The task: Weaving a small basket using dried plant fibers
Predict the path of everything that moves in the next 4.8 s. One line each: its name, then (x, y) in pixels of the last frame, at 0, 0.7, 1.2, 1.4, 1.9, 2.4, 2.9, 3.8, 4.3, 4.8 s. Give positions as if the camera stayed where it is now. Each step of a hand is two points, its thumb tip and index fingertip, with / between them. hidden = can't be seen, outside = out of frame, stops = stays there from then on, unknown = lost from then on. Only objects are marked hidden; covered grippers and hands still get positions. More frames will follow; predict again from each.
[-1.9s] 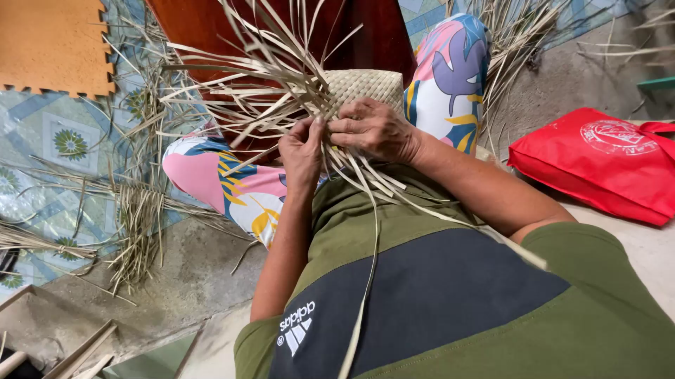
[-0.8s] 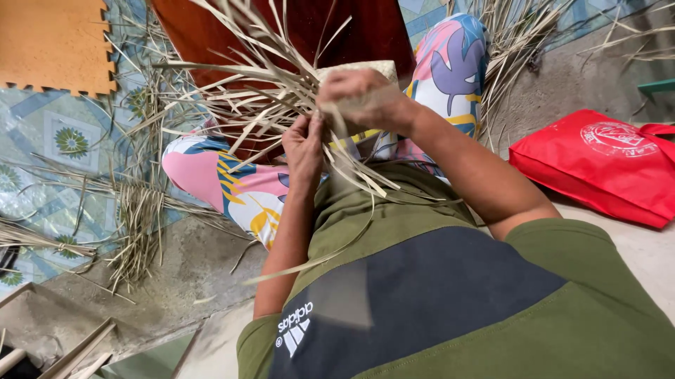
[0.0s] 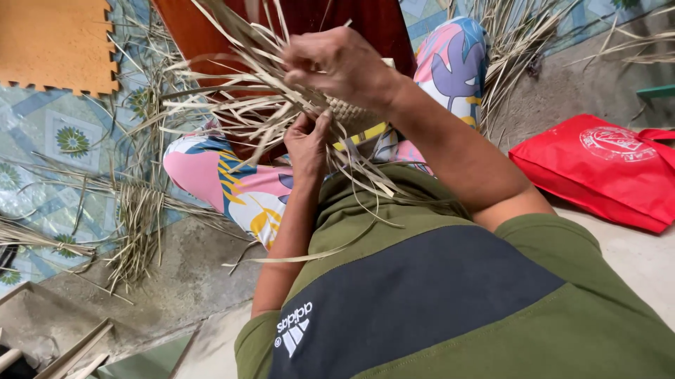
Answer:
left hand: (328, 112)/(329, 110) (331, 115)/(328, 125) (332, 107)/(332, 116) (335, 112)/(334, 104) (326, 108)/(319, 97) (325, 103)/(306, 95) (310, 107)/(304, 100) (305, 121)/(313, 127) (307, 137)/(317, 136) (316, 131)/(319, 123)
right hand: (284, 78)/(296, 72) (300, 82)/(298, 83) (363, 145)/(350, 148) (339, 97)/(329, 100) (325, 101)/(315, 97) (314, 91)/(316, 95) (310, 102)/(304, 104) (334, 114)/(319, 112) (299, 126)/(310, 114) (311, 122)/(308, 117)

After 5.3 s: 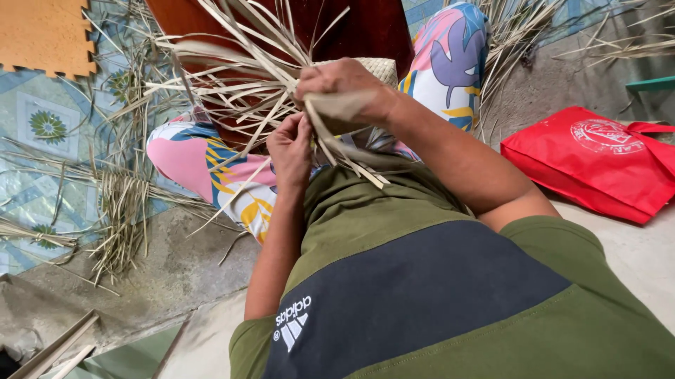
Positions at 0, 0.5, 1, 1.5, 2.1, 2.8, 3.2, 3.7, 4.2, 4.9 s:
partly woven straw basket: (344, 93) (341, 89) (342, 91) (341, 90) (343, 90) (325, 89) (323, 88) (324, 84) (321, 88) (326, 96)
left hand: (308, 116)/(316, 115) (309, 113)/(306, 108) (307, 107)/(315, 115) (307, 105)/(303, 121) (311, 105)/(320, 114) (299, 100)/(303, 97) (299, 104)/(295, 101) (292, 102)/(308, 101) (304, 105)/(299, 107) (307, 114)/(304, 104)
right hand: (309, 103)/(304, 103) (309, 106)/(302, 101) (323, 118)/(311, 120) (312, 100)/(308, 99) (299, 91)/(290, 96) (341, 91)/(327, 60) (296, 96)/(293, 87) (283, 92)/(284, 93) (350, 124)/(356, 127) (290, 91)/(283, 93)

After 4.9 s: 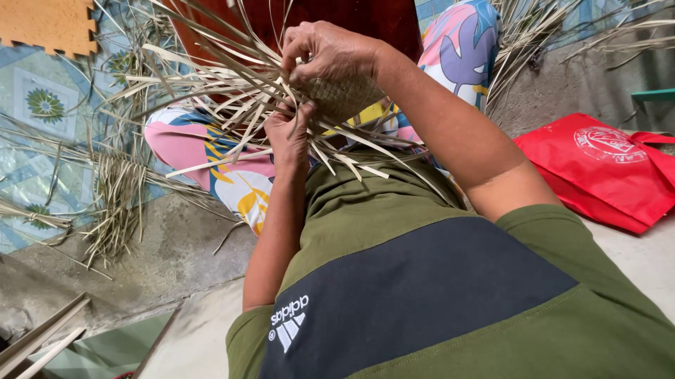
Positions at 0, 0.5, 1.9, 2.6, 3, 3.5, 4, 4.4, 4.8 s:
partly woven straw basket: (332, 86) (330, 80) (318, 77) (327, 84) (330, 88) (334, 90) (336, 93) (335, 95) (342, 100)
left hand: (312, 104)/(309, 93) (296, 93)/(303, 112) (280, 128)/(277, 123) (300, 107)/(297, 121) (288, 119)/(304, 109) (303, 117)/(306, 108) (297, 114)/(308, 114) (302, 111)/(301, 109) (308, 106)/(316, 111)
right hand: (296, 79)/(288, 81) (278, 34)/(277, 39) (334, 58)/(319, 44) (308, 95)/(295, 110) (289, 112)/(289, 102) (289, 104)/(285, 99) (294, 101)/(293, 106) (294, 97)/(293, 93) (301, 104)/(299, 103)

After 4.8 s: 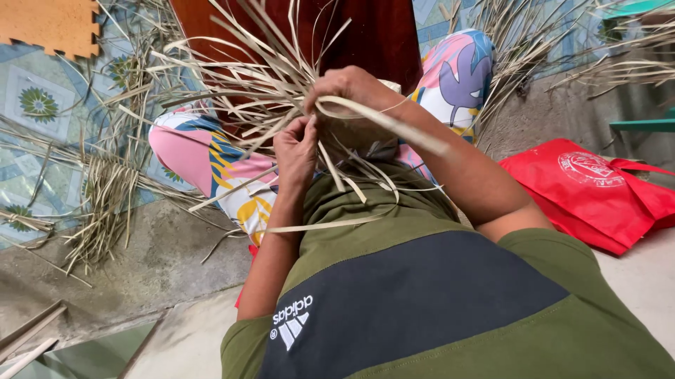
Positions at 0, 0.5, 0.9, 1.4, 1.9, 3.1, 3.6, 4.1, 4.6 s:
partly woven straw basket: (350, 114) (348, 109) (352, 114) (348, 110) (349, 110) (349, 87) (349, 84) (350, 99) (346, 97)
left hand: (316, 117)/(324, 123) (316, 117)/(319, 113) (329, 118)/(333, 125) (324, 119)/(325, 116) (327, 117)/(329, 120) (318, 98)/(323, 100) (313, 114)/(314, 110) (324, 89)/(311, 88) (324, 103)/(316, 101)
right hand: (311, 115)/(310, 114) (318, 109)/(311, 106) (328, 126)/(324, 128) (303, 92)/(311, 92) (313, 95)/(310, 93) (317, 93)/(318, 92) (320, 100)/(313, 92) (318, 91)/(322, 92) (280, 123)/(293, 119)

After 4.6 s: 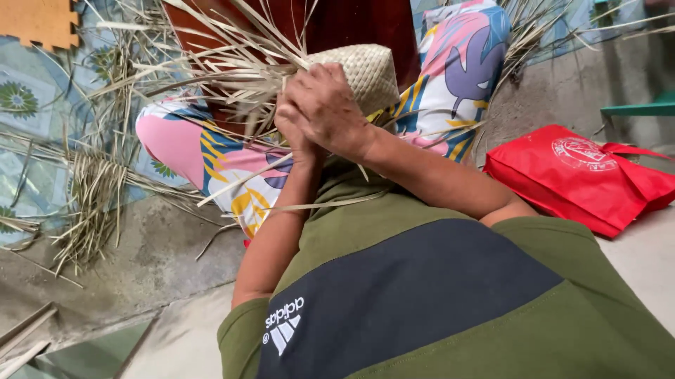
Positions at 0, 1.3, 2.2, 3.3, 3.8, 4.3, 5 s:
partly woven straw basket: (343, 78) (342, 68) (346, 81) (355, 82) (358, 86) (357, 84) (353, 82)
left hand: (320, 86)/(311, 85) (308, 76)/(312, 100) (302, 103)/(312, 97) (313, 89)/(316, 82) (324, 81)/(316, 109) (315, 90)/(310, 90) (316, 90)/(318, 105)
right hand: (276, 104)/(289, 100) (351, 82)/(341, 59) (299, 84)/(304, 81) (305, 72)/(306, 67) (325, 91)/(320, 95) (314, 72)/(316, 70) (296, 65)/(291, 66)

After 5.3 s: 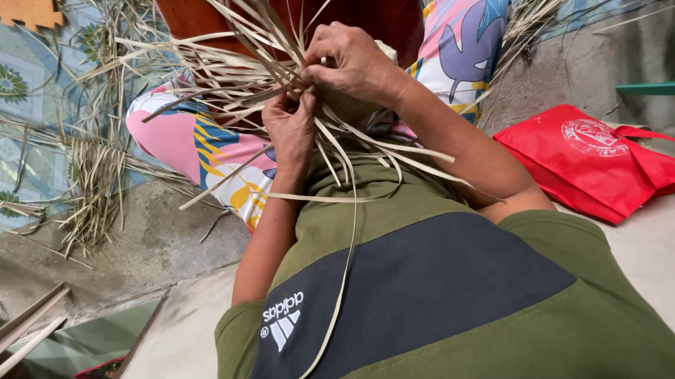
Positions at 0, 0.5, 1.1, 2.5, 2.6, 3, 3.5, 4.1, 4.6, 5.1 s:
partly woven straw basket: (348, 82) (347, 74) (329, 64) (335, 89) (332, 91) (324, 91) (328, 83) (317, 60) (316, 69) (323, 72)
left hand: (312, 90)/(313, 86) (314, 80)/(315, 94) (298, 88)/(299, 119) (170, 122)/(137, 120) (264, 103)/(261, 100) (295, 88)/(294, 100) (312, 77)/(313, 87) (286, 86)/(281, 110) (289, 81)/(274, 69) (242, 82)/(260, 69)
right hand: (304, 73)/(305, 71) (326, 138)/(324, 144) (565, 7)/outside (337, 77)/(343, 49) (335, 80)/(342, 52) (339, 77)/(342, 48) (352, 73)/(361, 36) (289, 85)/(274, 75) (290, 78)/(278, 75) (260, 159)/(247, 137)

